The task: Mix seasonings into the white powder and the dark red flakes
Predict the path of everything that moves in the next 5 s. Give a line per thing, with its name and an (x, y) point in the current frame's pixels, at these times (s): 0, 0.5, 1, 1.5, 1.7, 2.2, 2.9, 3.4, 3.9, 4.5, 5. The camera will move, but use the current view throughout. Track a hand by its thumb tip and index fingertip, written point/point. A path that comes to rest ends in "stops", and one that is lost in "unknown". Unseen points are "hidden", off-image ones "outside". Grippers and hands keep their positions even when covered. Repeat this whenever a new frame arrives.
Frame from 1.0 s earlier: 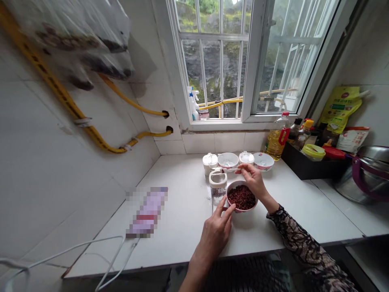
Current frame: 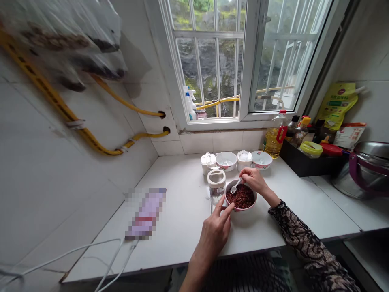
small white plastic spoon: (237, 184) (237, 184) (236, 180) (225, 174) (237, 180) (235, 188) (236, 182) (224, 175) (235, 187) stops
right hand: (243, 177)/(239, 179) (243, 176)/(240, 177) (244, 173)/(241, 173) (235, 174)/(230, 177) (243, 172)/(239, 174) (241, 178)/(237, 181) (243, 173)/(240, 174) (234, 174)/(229, 177) (239, 178)/(236, 181) (242, 177)/(238, 179) (242, 177)/(238, 178)

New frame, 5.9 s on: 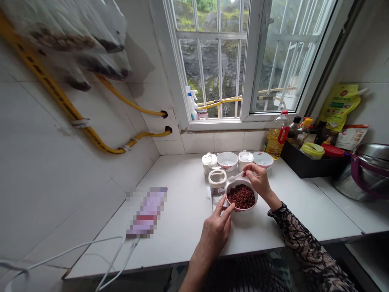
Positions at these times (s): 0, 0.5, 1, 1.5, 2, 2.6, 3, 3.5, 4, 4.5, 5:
small white plastic spoon: (237, 176) (235, 188) (235, 188) (238, 186) (227, 169) (248, 184) (244, 186) (243, 185) (239, 177) (237, 175) (243, 184)
right hand: (244, 171)/(240, 172) (241, 179)/(237, 181) (240, 181)/(237, 183) (244, 177)/(241, 178) (237, 170)/(233, 170) (248, 173)/(246, 178) (248, 174)/(245, 178) (248, 174)/(245, 177) (246, 169)/(243, 171) (244, 169)/(239, 172) (247, 174)/(244, 177)

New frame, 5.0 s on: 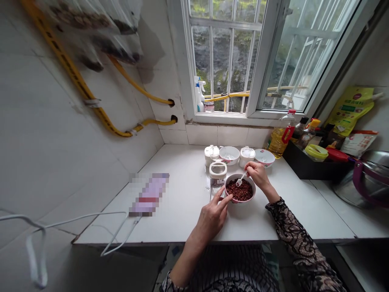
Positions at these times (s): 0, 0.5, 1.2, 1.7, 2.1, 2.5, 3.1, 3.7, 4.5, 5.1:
small white plastic spoon: (242, 178) (240, 178) (225, 168) (235, 181) (237, 178) (239, 177) (238, 175) (230, 162) (236, 180) (235, 179)
left hand: (224, 205)/(232, 195) (224, 205)/(232, 195) (223, 205)/(232, 195) (224, 206)/(232, 195) (223, 205)/(232, 195) (223, 205)/(232, 195) (224, 197)/(231, 194) (226, 200)/(231, 191) stops
right hand: (247, 169)/(244, 171) (247, 169)/(244, 170) (236, 166)/(231, 169) (242, 172)/(237, 175) (245, 170)/(242, 171) (246, 169)/(242, 170) (246, 169)/(242, 169) (239, 161)/(236, 162) (242, 172)/(238, 175) (241, 173)/(236, 175)

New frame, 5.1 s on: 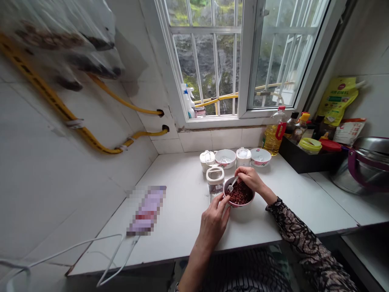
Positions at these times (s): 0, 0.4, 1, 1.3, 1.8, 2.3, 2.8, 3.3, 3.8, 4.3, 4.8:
small white plastic spoon: (233, 182) (234, 184) (237, 179) (230, 168) (234, 169) (238, 182) (233, 184) (237, 180) (227, 166) (237, 180) (236, 180)
right hand: (239, 175)/(235, 178) (240, 176)/(236, 178) (244, 171)/(240, 172) (239, 163)/(236, 164) (241, 165)/(236, 168) (242, 173)/(238, 176) (239, 176)/(235, 179) (244, 172)/(240, 173) (236, 164)/(233, 165) (241, 171)/(237, 175) (243, 173)/(239, 174)

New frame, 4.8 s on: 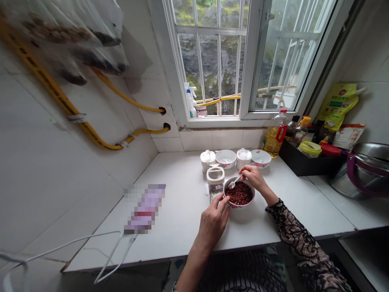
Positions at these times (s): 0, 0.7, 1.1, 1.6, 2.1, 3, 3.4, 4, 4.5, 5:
small white plastic spoon: (236, 181) (229, 169) (227, 171) (235, 186) (234, 187) (237, 179) (221, 170) (233, 181) (237, 174) (235, 183)
right hand: (243, 173)/(239, 175) (238, 165)/(235, 166) (237, 169)/(232, 172) (239, 177)/(235, 180) (239, 179)/(234, 181) (244, 172)/(241, 172) (230, 170)/(226, 170) (238, 177)/(234, 179) (245, 171)/(243, 173) (239, 177)/(237, 181)

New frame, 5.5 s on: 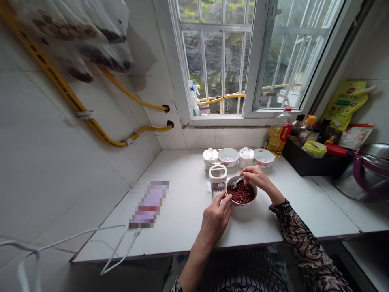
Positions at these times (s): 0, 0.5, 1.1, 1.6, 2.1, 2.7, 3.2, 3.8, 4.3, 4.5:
small white plastic spoon: (238, 182) (239, 182) (239, 180) (234, 167) (236, 167) (238, 182) (240, 179) (225, 171) (237, 183) (238, 182)
right hand: (242, 174)/(241, 177) (243, 174)/(241, 177) (246, 171)/(244, 173) (242, 161)/(240, 164) (244, 162)/(241, 165) (242, 173)/(241, 177) (246, 170)/(244, 173) (232, 170)/(228, 172) (243, 176)/(239, 179) (244, 176)/(240, 178)

